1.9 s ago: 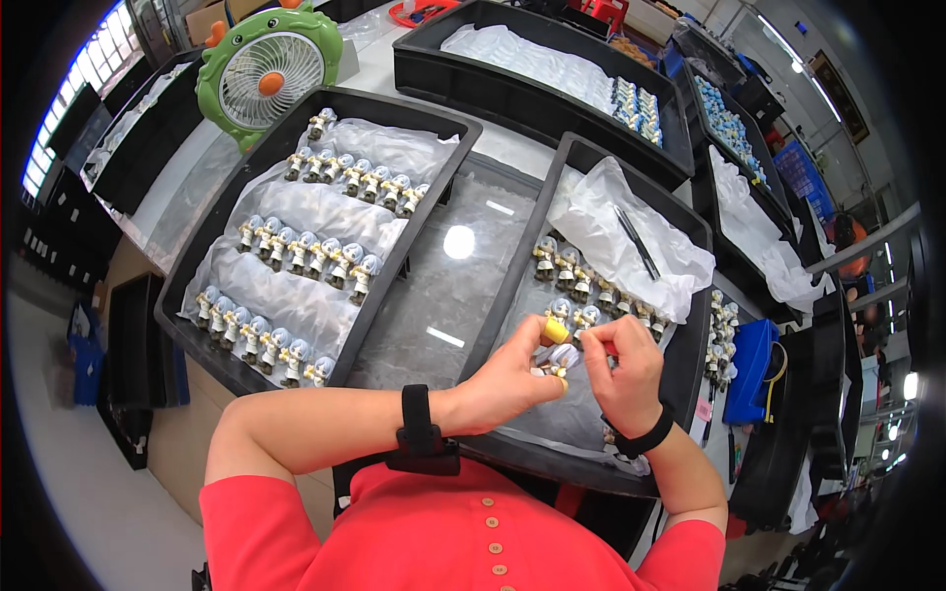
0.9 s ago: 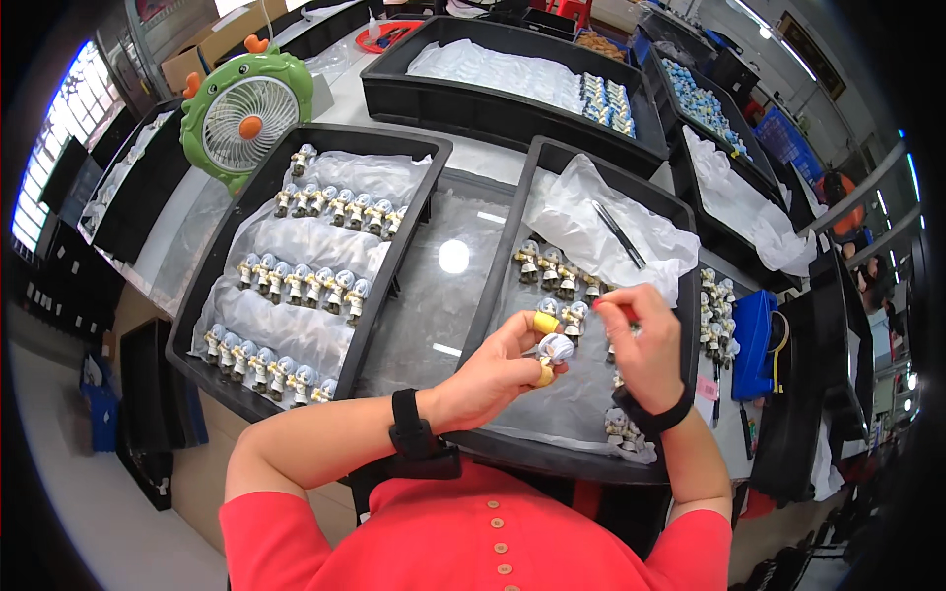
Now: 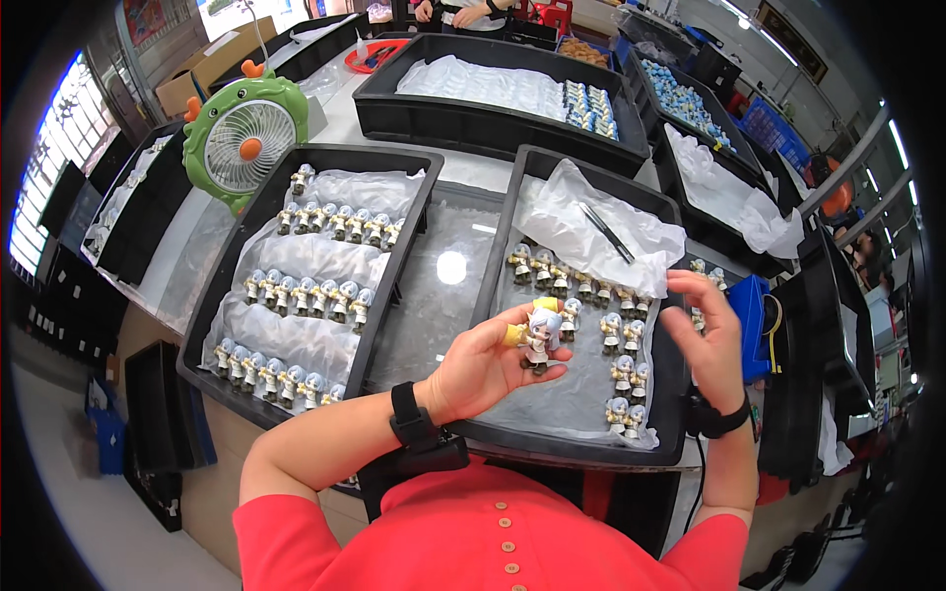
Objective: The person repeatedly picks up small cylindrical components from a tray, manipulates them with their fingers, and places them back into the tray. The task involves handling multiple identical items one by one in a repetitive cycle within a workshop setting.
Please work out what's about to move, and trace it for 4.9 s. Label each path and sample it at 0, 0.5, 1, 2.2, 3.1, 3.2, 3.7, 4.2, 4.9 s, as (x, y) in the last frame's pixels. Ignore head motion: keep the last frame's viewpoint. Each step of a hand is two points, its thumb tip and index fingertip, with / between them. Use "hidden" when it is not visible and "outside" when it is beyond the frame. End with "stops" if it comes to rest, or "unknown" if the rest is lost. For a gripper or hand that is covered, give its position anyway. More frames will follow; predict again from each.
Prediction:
small white figurine with pale blue hair: (541, 335) (523, 343) (534, 316) (552, 288) (550, 284) (549, 283) (545, 285) (538, 297) (537, 301)
left hand: (519, 323)/(557, 305) (510, 316)/(545, 309) (513, 311)/(541, 288) (524, 311)/(526, 267) (527, 312)/(525, 267) (528, 313)/(525, 268) (527, 307)/(524, 275) (523, 304)/(520, 280) (523, 306)/(520, 282)
right hand: (668, 321)/(673, 286) (512, 383)/(521, 300) (527, 366)/(538, 278) (575, 320)/(549, 261) (587, 298)/(541, 268) (588, 289)/(539, 273) (559, 316)/(549, 265) (540, 340)/(547, 269) (538, 345)/(544, 271)

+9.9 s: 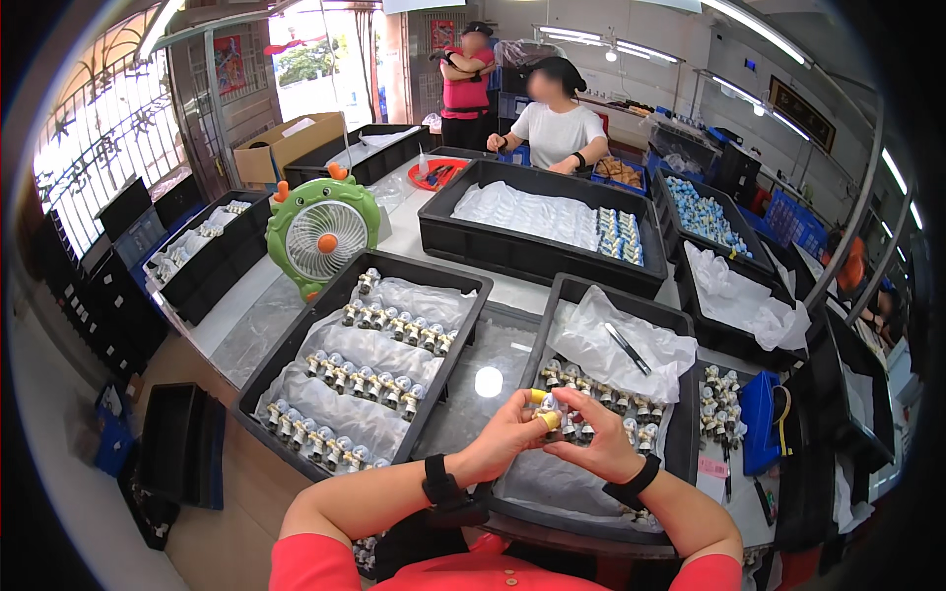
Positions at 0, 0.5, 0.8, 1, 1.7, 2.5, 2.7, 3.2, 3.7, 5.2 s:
left hand: (553, 414)/(549, 399) (555, 414)/(549, 398) (553, 412)/(549, 398) (553, 411)/(548, 399) (544, 404)/(562, 393) stops
right hand: (550, 448)/(557, 392) (549, 447)/(556, 392) (548, 447)/(555, 392) (547, 447)/(556, 392) (546, 454)/(572, 375) (545, 453)/(568, 377) (545, 453)/(566, 377) stops

